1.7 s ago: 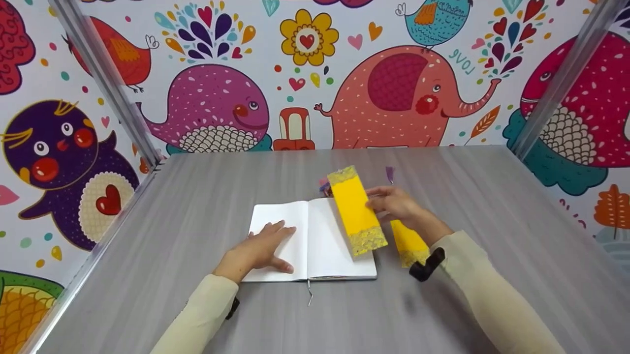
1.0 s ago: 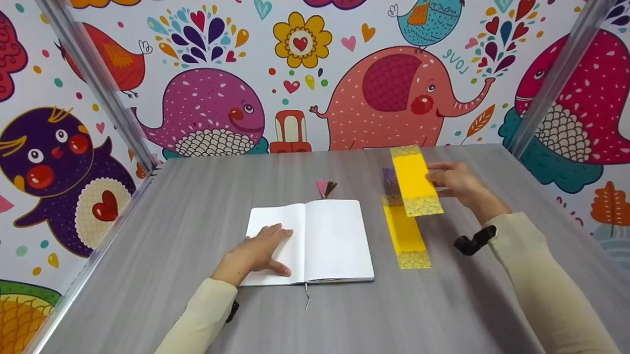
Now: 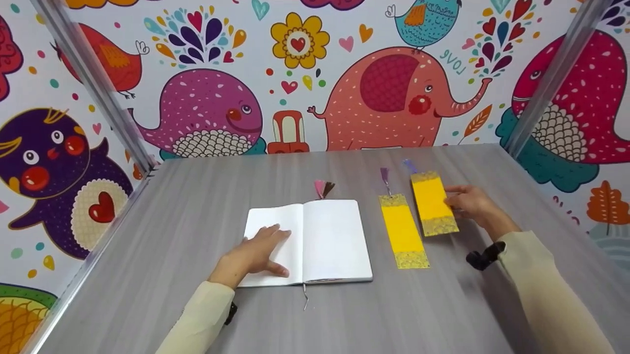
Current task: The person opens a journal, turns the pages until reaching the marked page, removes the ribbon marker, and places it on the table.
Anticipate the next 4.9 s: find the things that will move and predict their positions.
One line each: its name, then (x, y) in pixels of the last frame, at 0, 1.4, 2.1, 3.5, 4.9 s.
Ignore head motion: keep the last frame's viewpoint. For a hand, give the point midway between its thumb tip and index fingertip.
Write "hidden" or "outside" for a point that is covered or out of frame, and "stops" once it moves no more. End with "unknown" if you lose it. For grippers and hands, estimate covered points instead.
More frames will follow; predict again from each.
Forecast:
yellow bookmark with blue tassel: (433, 204) (439, 228) stops
right hand: (444, 199) (448, 224) (360, 240) (341, 276) (361, 223)

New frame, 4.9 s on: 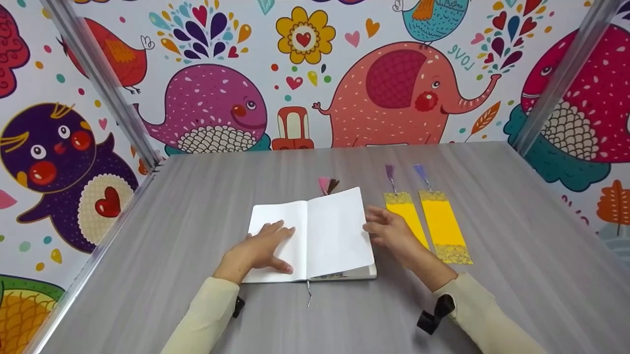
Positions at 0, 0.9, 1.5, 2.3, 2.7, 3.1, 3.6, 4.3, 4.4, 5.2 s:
cream bookmark with brown tassel: hidden (324, 233) (324, 233) (324, 233) (324, 233) (324, 233) (324, 233) (323, 237) (322, 237) (343, 211)
right hand: (365, 221) (343, 219) (312, 252) (308, 278) (309, 278) (309, 277) (327, 232) (327, 235) (326, 236) (347, 209)

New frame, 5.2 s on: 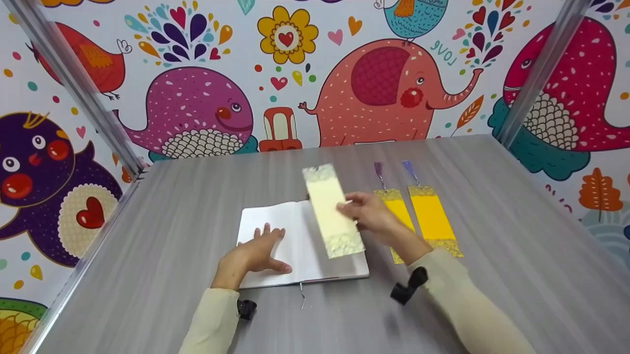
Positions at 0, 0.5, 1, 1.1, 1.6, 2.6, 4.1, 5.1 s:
cream bookmark with brown tassel: (333, 211) (391, 183) (431, 184) (440, 184) (440, 163) (467, 211) (469, 220) (469, 220)
right hand: (338, 209) (396, 180) unknown

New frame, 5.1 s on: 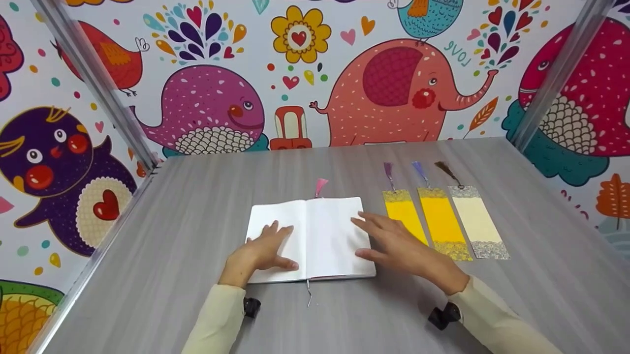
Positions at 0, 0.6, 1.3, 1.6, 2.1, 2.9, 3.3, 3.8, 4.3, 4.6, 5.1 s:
right hand: (354, 242) (348, 266) (351, 269) (359, 266) (358, 244) (357, 217) (341, 217) (312, 243) (304, 267) (305, 276) (314, 266)

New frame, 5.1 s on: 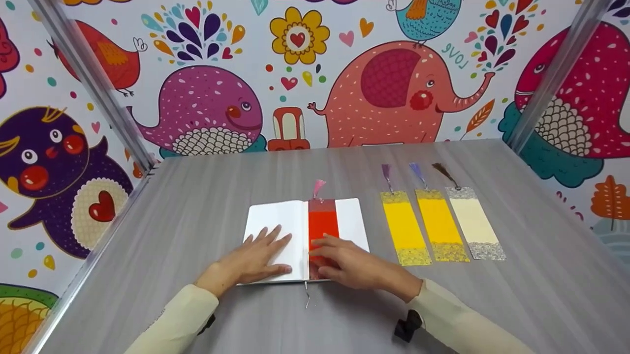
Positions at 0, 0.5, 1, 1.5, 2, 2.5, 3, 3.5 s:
red bookmark with pink tassel: (324, 233) (324, 233) (325, 239) (329, 241) (328, 241) (328, 239) (329, 240) (365, 220)
right hand: (313, 268) (330, 224) (328, 228) (329, 237) (330, 238) (331, 238) (333, 240) (370, 214)

